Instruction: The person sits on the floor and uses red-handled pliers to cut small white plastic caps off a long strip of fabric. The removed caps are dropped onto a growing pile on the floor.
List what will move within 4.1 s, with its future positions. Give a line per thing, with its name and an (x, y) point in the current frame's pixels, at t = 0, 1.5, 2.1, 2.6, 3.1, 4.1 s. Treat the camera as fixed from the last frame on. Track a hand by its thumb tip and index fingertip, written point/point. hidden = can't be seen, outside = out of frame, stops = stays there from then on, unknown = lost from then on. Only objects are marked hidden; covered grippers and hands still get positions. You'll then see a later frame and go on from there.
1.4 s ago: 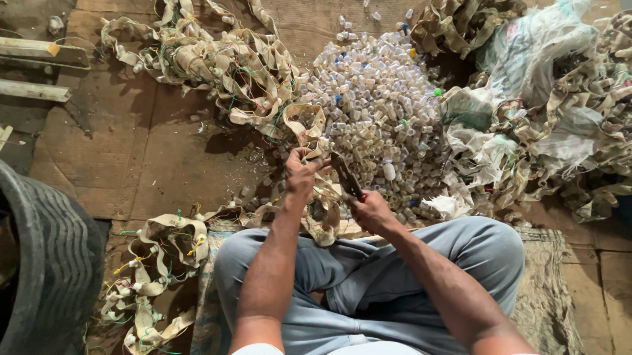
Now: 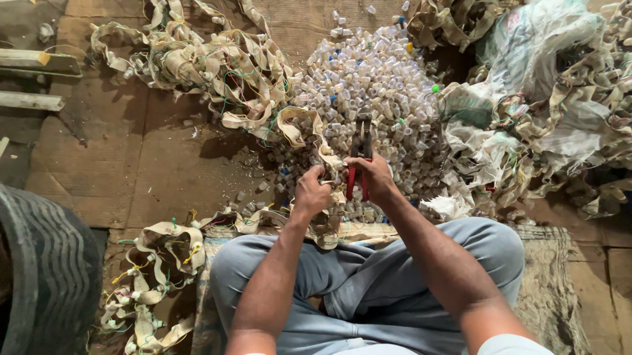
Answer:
red-handled pliers: (360, 153) (355, 165) (341, 195) (342, 196) (346, 196) (347, 161)
long beige fabric strip with caps: (326, 158) (304, 152) (303, 151) (309, 153) (310, 155) (318, 161)
left hand: (324, 183)/(327, 173) (318, 159)/(300, 147) (315, 161)/(298, 145) (322, 160)/(308, 141) (323, 163)/(308, 143) (324, 185)/(326, 163)
right hand: (349, 160)/(351, 157) (354, 177)/(353, 169) (343, 202)/(340, 204) (345, 202)/(342, 205) (332, 197)/(338, 207) (331, 165)/(330, 160)

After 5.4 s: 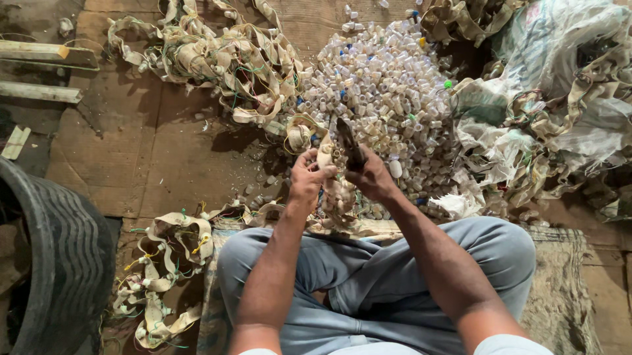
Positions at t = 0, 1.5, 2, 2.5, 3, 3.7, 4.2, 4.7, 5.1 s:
red-handled pliers: (352, 151) (369, 150) (382, 151) (373, 159) (366, 171) (348, 185) (349, 184) (349, 184) (356, 179)
long beige fabric strip with caps: (325, 155) (319, 153) (315, 150) (311, 145) (308, 141) (314, 145) stops
left hand: (332, 168)/(318, 150) (328, 165)/(311, 147) (326, 159)/(307, 144) (320, 154)/(302, 139) (319, 152)/(299, 135) (323, 155)/(307, 136) (326, 156)/(308, 140) (326, 158)/(310, 142) (321, 160)/(309, 142)
right hand: (345, 173)/(350, 161) (356, 156)/(358, 157) (378, 148)/(374, 159) (362, 176)/(355, 172) (361, 190)/(351, 182) (363, 206)/(351, 193) (363, 205)/(350, 190) (350, 201)/(347, 198) (349, 184)/(352, 193)

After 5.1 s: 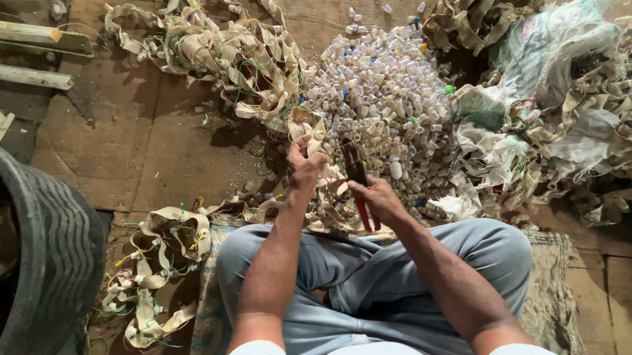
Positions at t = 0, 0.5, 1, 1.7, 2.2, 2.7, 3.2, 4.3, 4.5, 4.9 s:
red-handled pliers: (357, 177) (376, 153) (336, 174) (400, 138) (329, 177) (373, 157) (364, 149) (347, 170) stops
long beige fabric strip with caps: (315, 144) (313, 142) (314, 153) (346, 182) (301, 186) (322, 161) (328, 152) (314, 134) stops
left hand: (322, 157)/(309, 138) (318, 153)/(312, 130) (299, 154)/(304, 139) (312, 213)/(307, 196) (147, 235)/(129, 222) (326, 165)/(310, 160) (328, 166)/(325, 162) (329, 141)/(325, 145) (328, 142)/(316, 148) (320, 144)/(321, 150)
right hand: (350, 182)/(352, 191) (371, 163)/(365, 159) (335, 183)/(326, 182) (398, 137)/(384, 128) (325, 189)/(322, 189) (366, 157)/(360, 154) (358, 169)/(353, 171) (352, 200)/(347, 173) (348, 200)/(340, 187) (352, 196)/(346, 187)

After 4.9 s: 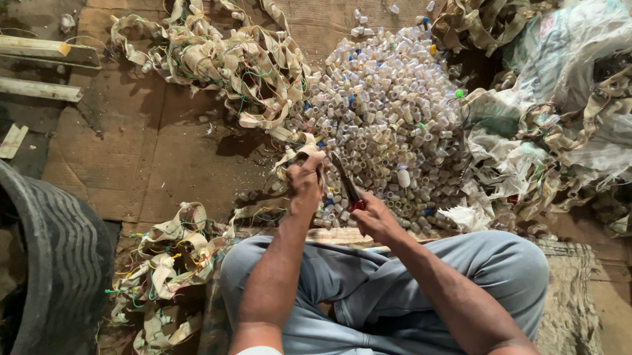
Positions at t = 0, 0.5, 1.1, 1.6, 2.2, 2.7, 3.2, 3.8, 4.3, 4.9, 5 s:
red-handled pliers: (349, 187) (344, 188) (342, 192) (341, 200) (338, 200) (338, 199) (338, 196) (327, 196) (338, 191) stops
long beige fabric strip with caps: (309, 149) (309, 151) (308, 154) (305, 153) (306, 154) (306, 155) (301, 158) (300, 160) (300, 164) (305, 157) (305, 157)
left hand: (319, 161)/(321, 166) (316, 154)/(321, 157) (312, 159)/(314, 164) (313, 165)/(314, 168) (309, 163)/(312, 165) (308, 164)/(309, 167) (297, 152)/(304, 154) (292, 156)/(298, 164) (278, 145)/(292, 149) (306, 147)/(305, 163) (309, 149)/(303, 167)
right hand: (352, 213)/(345, 203) (352, 217)/(345, 186) (352, 219)/(343, 189) (354, 226)/(345, 214) (346, 222)/(337, 208) (348, 220)/(334, 198) (348, 214)/(341, 209) (332, 224)/(337, 207) (342, 217)/(343, 207) stops

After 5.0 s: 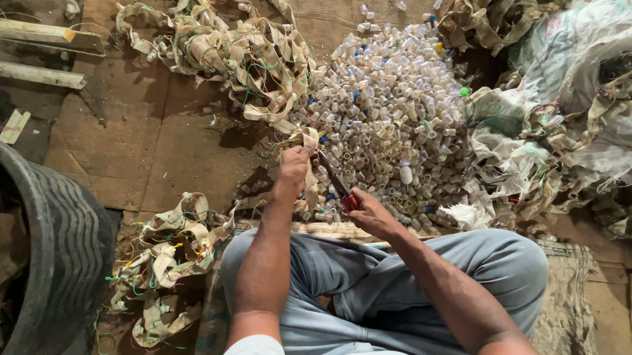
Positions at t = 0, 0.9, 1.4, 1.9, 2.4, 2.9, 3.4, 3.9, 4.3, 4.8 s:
red-handled pliers: (339, 185) (337, 186) (339, 182) (351, 173) (377, 155) (383, 153) (383, 150) (357, 170) (349, 180) (348, 179)
long beige fabric strip with caps: (310, 150) (312, 148) (313, 149) (311, 146) (332, 160) (328, 158) (326, 157) (306, 148) stops
left hand: (314, 142)/(308, 160) (318, 145)/(316, 159) (316, 146)/(321, 155) (318, 157)/(323, 146) (335, 190)/(337, 188) (350, 170)/(348, 167) (349, 173)/(347, 171) (326, 149)/(317, 167) (328, 149)/(322, 152) (327, 157)/(320, 171)
right hand: (348, 214)/(346, 206) (347, 210)/(351, 206) (337, 202)/(344, 212) (348, 191)/(347, 197) (360, 167)/(366, 162) (367, 167)/(372, 160) (365, 166)/(370, 159) (355, 186)/(353, 184) (356, 202)/(348, 187) (360, 202)/(352, 182)

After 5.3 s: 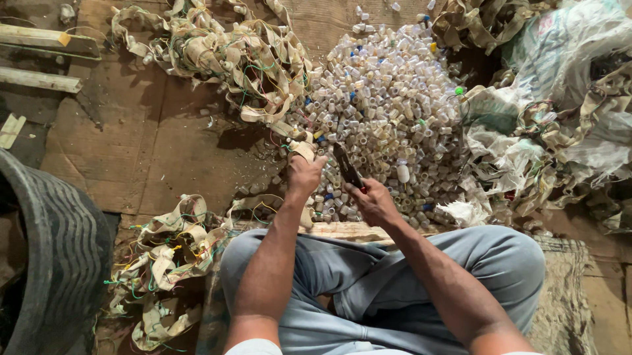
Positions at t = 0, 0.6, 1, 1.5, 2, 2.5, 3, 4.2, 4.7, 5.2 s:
red-handled pliers: (349, 172) (360, 166) (366, 156) (370, 154) (365, 161) (372, 162) (365, 157) (373, 156) (371, 153) (355, 161)
long beige fabric strip with caps: (303, 151) (312, 153) (328, 168) (335, 168) (334, 165) (327, 161) (321, 153) (341, 157) (339, 162) (320, 154)
left hand: (325, 159)/(319, 170) (322, 172)/(321, 190) (341, 194)/(338, 192) (360, 191)/(347, 192) (344, 174)/(339, 186) (333, 175)/(337, 182) (325, 167)/(323, 175) (355, 173)/(336, 142) (349, 168)/(339, 145) (327, 156)/(317, 143)
right hand: (345, 185)/(352, 195) (358, 180)/(355, 182) (355, 173)/(357, 166) (355, 173)/(359, 167) (352, 173)/(354, 168) (363, 169)/(360, 168) (355, 175)/(355, 174) (356, 172)/(364, 160) (355, 170)/(361, 161) (355, 175)/(353, 171)

